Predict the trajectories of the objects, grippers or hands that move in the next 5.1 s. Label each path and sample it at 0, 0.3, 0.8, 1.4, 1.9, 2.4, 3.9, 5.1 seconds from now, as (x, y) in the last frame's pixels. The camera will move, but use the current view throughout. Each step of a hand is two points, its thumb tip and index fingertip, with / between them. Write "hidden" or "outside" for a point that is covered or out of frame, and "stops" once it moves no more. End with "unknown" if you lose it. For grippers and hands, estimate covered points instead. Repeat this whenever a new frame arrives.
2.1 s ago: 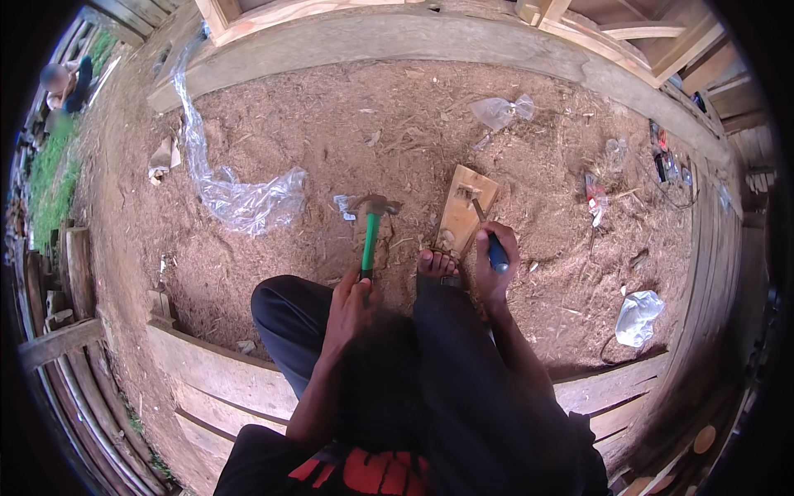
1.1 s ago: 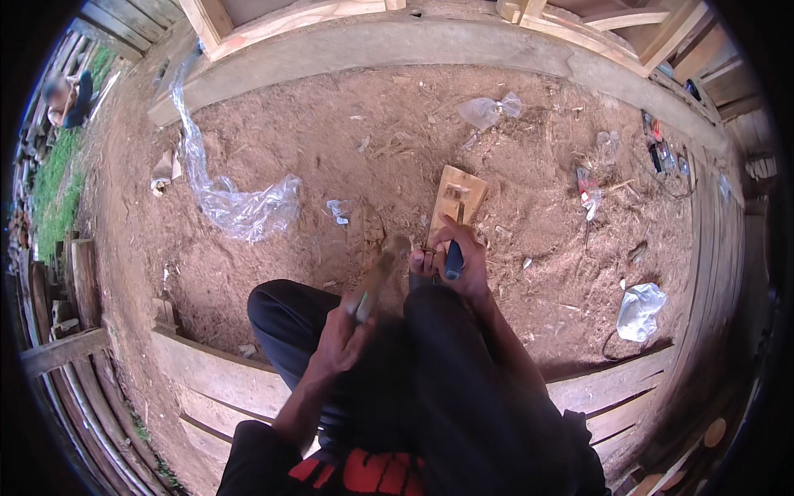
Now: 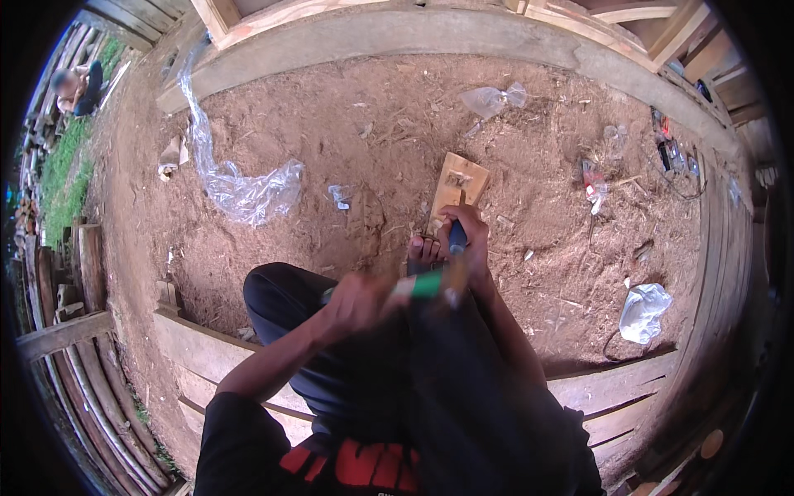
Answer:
claw hammer with green handle: (407, 288) (408, 279) (380, 262) (238, 254) (154, 385) (150, 451) (134, 406) (382, 29)
chisel with blue handle: (459, 223) (458, 225) (444, 237) (531, 194) (594, 231) (652, 239) (596, 233) (498, 175)
left hand: (409, 308)/(387, 296) (406, 308)/(387, 292) (374, 270)/(371, 278) (254, 271)/(279, 289) (149, 379)/(171, 379) (144, 444)/(160, 443) (129, 396)/(155, 400) (380, 34)/(395, 62)
right hand: (445, 229)/(445, 211) (443, 231)/(444, 217) (426, 248)/(428, 246) (531, 191)/(531, 185) (596, 217)/(598, 208) (638, 223)/(642, 213) (576, 222)/(578, 208) (473, 172)/(472, 170)

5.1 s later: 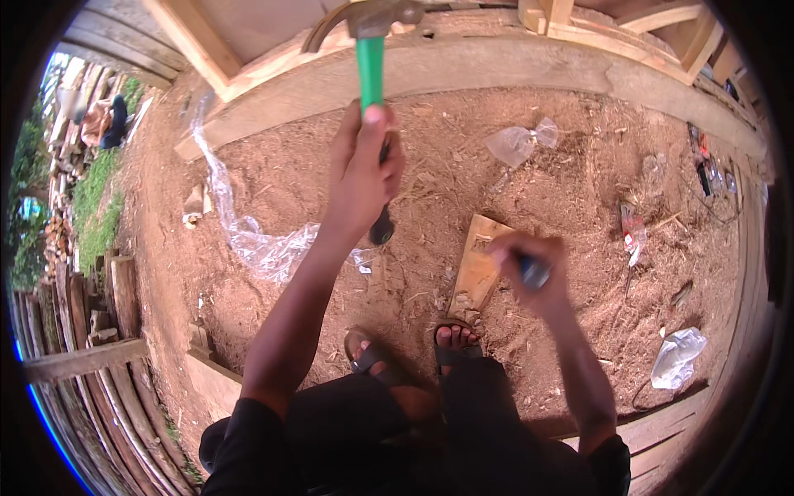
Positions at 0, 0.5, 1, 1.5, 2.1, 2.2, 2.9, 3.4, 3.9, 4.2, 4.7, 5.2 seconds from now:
claw hammer with green handle: (372, 99) (332, 283) (361, 344) (344, 342) (345, 344) (346, 345) (343, 345) (369, 353) (378, 354) (353, 351) (356, 385) (359, 374)
chisel with blue handle: (524, 263) (461, 282) (455, 289) (447, 276) (435, 276) (436, 279) (439, 275) (440, 274) (441, 275) (441, 280) (443, 274) (449, 273)
left hand: (369, 109)/(395, 138) (326, 290)/(354, 297) (357, 351)/(380, 363) (338, 351)/(365, 352) (338, 354)/(363, 354) (341, 352)/(365, 354) (336, 355)/(362, 362) (364, 363)/(383, 373) (370, 365)/(387, 371) (352, 357)/(374, 367) (362, 381)/(387, 382) (358, 377)/(384, 375)
right hand: (496, 259)/(494, 258) (426, 283)/(432, 282) (421, 296)/(427, 294) (411, 294)/(411, 283) (398, 297)/(396, 280) (401, 300)/(403, 286) (404, 305)/(408, 290) (405, 300)/(409, 281) (407, 302)/(411, 284) (411, 307)/(412, 289) (415, 296)/(418, 284) (423, 297)/(425, 284)

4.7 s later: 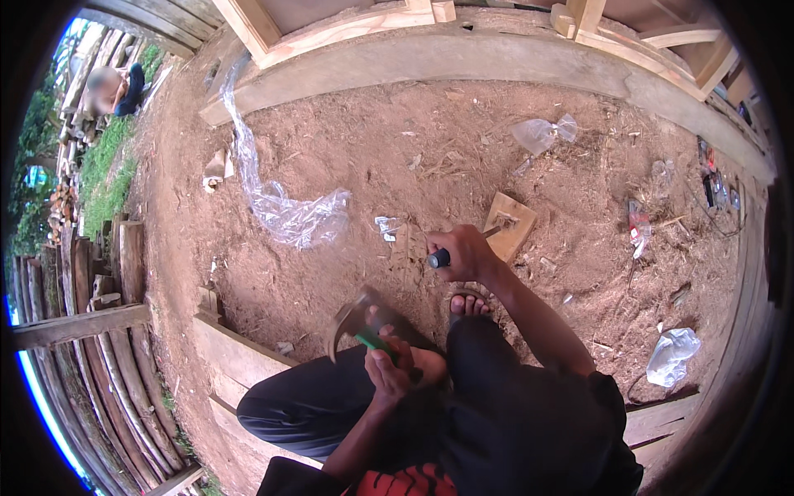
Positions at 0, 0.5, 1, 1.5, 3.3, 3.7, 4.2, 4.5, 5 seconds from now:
claw hammer with green handle: (376, 347) (380, 335) (387, 328) (375, 297) (383, 294) (385, 289) (390, 288) (371, 305) (361, 314)
chisel with blue handle: (465, 244) (471, 244) (469, 246) (470, 252) (472, 247) (468, 249) (458, 247) (454, 241) (453, 261)
left hand: (383, 342)/(405, 346) (380, 337)/(404, 338) (389, 338)/(406, 338) (379, 305)/(392, 315) (386, 308)/(397, 318) (388, 305)/(402, 313) (393, 303)/(410, 313) (377, 317)/(393, 320) (363, 326)/(381, 320)
right hand: (437, 263)/(441, 253) (445, 265)/(448, 252) (443, 266)/(448, 255) (444, 259)/(447, 253) (448, 256)/(452, 248) (442, 256)/(446, 250) (433, 255)/(433, 243) (432, 248)/(434, 239) (421, 282)/(425, 268)

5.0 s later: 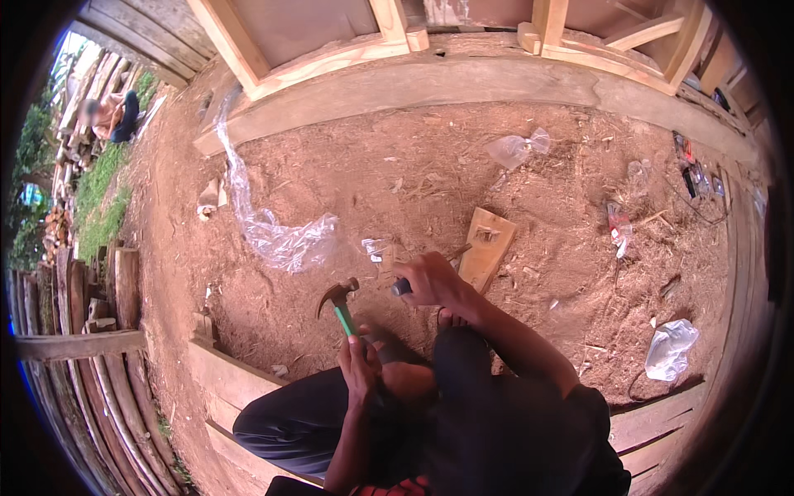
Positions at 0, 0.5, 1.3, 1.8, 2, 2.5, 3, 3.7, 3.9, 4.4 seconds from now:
claw hammer with green handle: (347, 326) (351, 314) (344, 331) (351, 330) (347, 325) (363, 329) (338, 316) (336, 324) (341, 308) (368, 299)
chisel with blue handle: (431, 270) (432, 254) (433, 252) (432, 252) (433, 251) (435, 250) (426, 251) (429, 245) stops
left hand: (349, 337)/(367, 331) (349, 322)/(370, 320) (368, 325)/(384, 329) (373, 328)/(387, 337) (354, 333)/(374, 339) (375, 333)/(391, 341) (341, 323)/(357, 333) (353, 324)/(370, 329) (357, 312)/(378, 325) (371, 310)/(384, 322)
right hand: (402, 292)/(405, 279) (402, 275)/(403, 258) (408, 270)/(409, 256) (408, 268)/(410, 257) (408, 268)/(411, 257) (410, 267)/(410, 254) (400, 266)/(402, 256) (403, 258)/(405, 249) (405, 257)/(408, 248) (411, 261)/(411, 249)

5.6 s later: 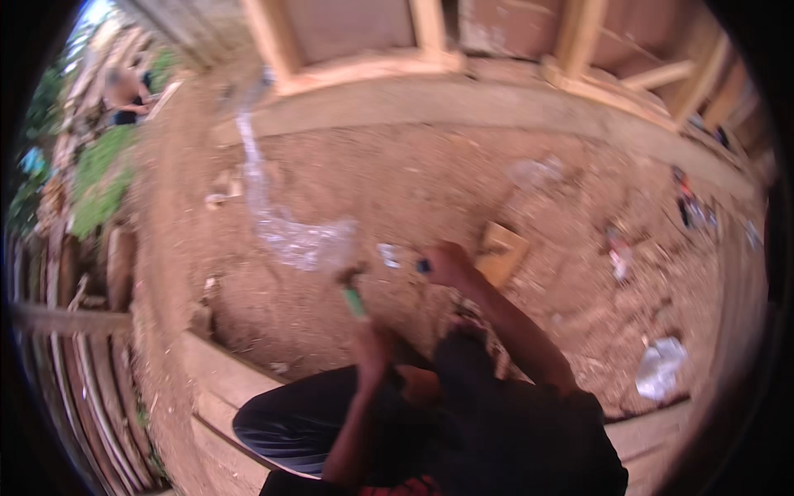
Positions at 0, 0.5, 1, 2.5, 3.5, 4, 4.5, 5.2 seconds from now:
claw hammer with green handle: (356, 305) (344, 324) (349, 318) (421, 296) (373, 297) (342, 313) (374, 297) (347, 299)
chisel with blue handle: (452, 260) (450, 272) (451, 272) (474, 263) (473, 261) (458, 258) (462, 255) (473, 257)
left hand: (375, 322)/(386, 333) (342, 333)/(360, 346) (343, 323)/(366, 337) (411, 303)/(419, 307) (401, 300)/(409, 305) (345, 322)/(358, 328) (370, 307)/(387, 308) (337, 300)/(364, 310)
right hand: (430, 276)/(433, 267) (428, 274)/(431, 274) (428, 270)/(429, 268) (447, 260)/(452, 252) (447, 256)/(452, 250) (430, 253)/(432, 252) (424, 252)/(425, 247) (432, 244)/(434, 240)

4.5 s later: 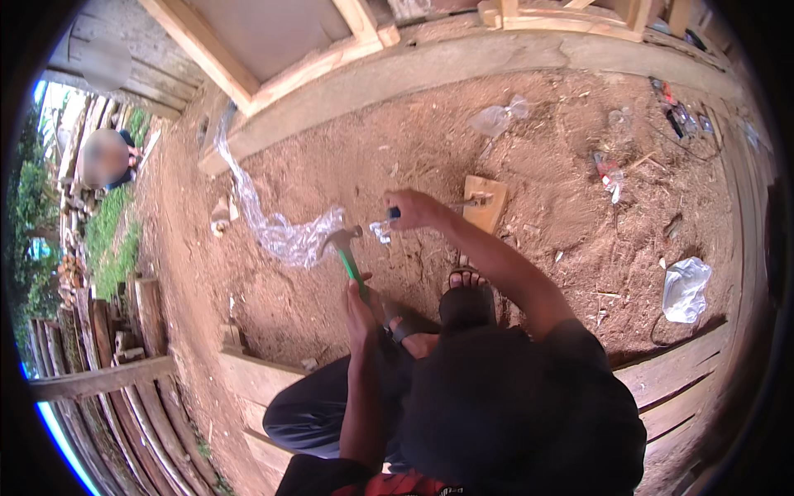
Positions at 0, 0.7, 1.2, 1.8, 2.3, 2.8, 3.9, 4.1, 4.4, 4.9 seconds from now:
claw hammer with green handle: (352, 270) (328, 280) (346, 288) (354, 287) (355, 296) (397, 307) (417, 307) (422, 300) (415, 305) (403, 312)
chisel with blue handle: (429, 208) (443, 207) (439, 218) (437, 224) (451, 241) (456, 239) stops
left hand: (350, 281)/(368, 278) (319, 283)/(347, 285) (345, 299)/(366, 299) (357, 301)/(373, 298) (357, 308)/(376, 305) (396, 313)/(399, 305) (418, 314)/(414, 309) (423, 313)/(416, 311) (418, 317)/(410, 313) (410, 315)/(402, 308)
right hand: (392, 217)/(393, 212) (400, 207)/(401, 203) (402, 224)/(408, 221) (402, 231)/(407, 226) (426, 256)/(428, 247) (434, 254)/(440, 250) (440, 251)/(441, 250) stops

